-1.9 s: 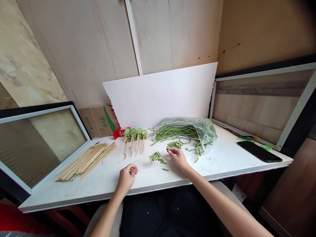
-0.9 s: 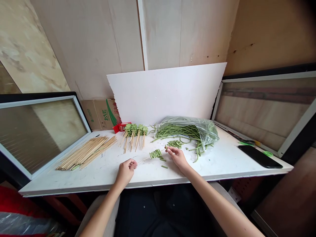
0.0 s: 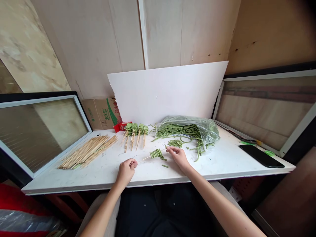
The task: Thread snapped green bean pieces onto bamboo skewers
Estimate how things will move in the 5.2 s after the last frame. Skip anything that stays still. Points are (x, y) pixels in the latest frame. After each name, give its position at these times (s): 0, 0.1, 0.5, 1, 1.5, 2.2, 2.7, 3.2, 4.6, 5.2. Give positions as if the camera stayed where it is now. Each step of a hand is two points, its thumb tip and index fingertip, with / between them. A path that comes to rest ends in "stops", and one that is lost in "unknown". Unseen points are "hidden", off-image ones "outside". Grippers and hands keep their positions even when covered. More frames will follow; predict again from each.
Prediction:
short green bean piece: (166, 147) (166, 147) (166, 149) (166, 150) (165, 151) (165, 150) (162, 155) (159, 148) (161, 151) (161, 152)
short green bean piece: hidden hidden hidden hidden hidden hidden hidden (164, 159) (167, 148) (167, 149)
right hand: (168, 148)/(166, 150) (168, 148)/(167, 150) (167, 149)/(166, 151) (166, 151)/(166, 152) (166, 152)/(166, 153) (166, 152)/(166, 154) (164, 153)/(163, 155) (163, 160)/(166, 161) (169, 148)/(166, 150) (168, 149)/(166, 151)

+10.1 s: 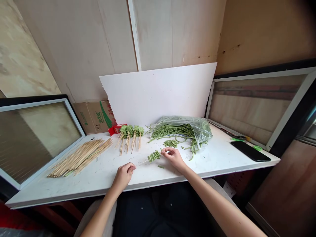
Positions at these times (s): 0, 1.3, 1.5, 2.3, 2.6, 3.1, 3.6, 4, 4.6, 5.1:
left hand: (133, 167)/(135, 171) (131, 166)/(132, 170) (131, 166)/(132, 170) (129, 166)/(131, 170) stops
right hand: (162, 152)/(162, 153) (159, 157)/(160, 159) (158, 156)/(159, 158) (156, 156)/(157, 160) (156, 155)/(157, 159) (156, 156)/(159, 160) (155, 156)/(158, 159) (153, 158)/(157, 153) (153, 158)/(158, 151) (162, 154)/(160, 153)

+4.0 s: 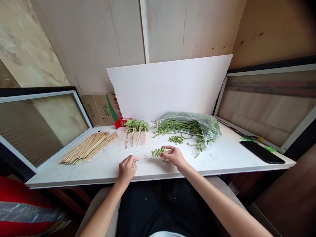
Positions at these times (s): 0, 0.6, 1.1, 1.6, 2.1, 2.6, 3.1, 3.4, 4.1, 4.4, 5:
short green bean piece: (164, 150) (165, 151) (162, 145) (161, 144) (162, 144) (162, 145) stops
short green bean piece: hidden hidden hidden (164, 152) (168, 144) stops
right hand: (159, 152)/(163, 148) (159, 152)/(164, 146) (167, 150)/(166, 148) (164, 152)/(163, 151) (169, 144)/(168, 146) (171, 143)/(167, 143) (169, 144)/(166, 145) (169, 145)/(167, 144) (169, 145)/(167, 145) stops

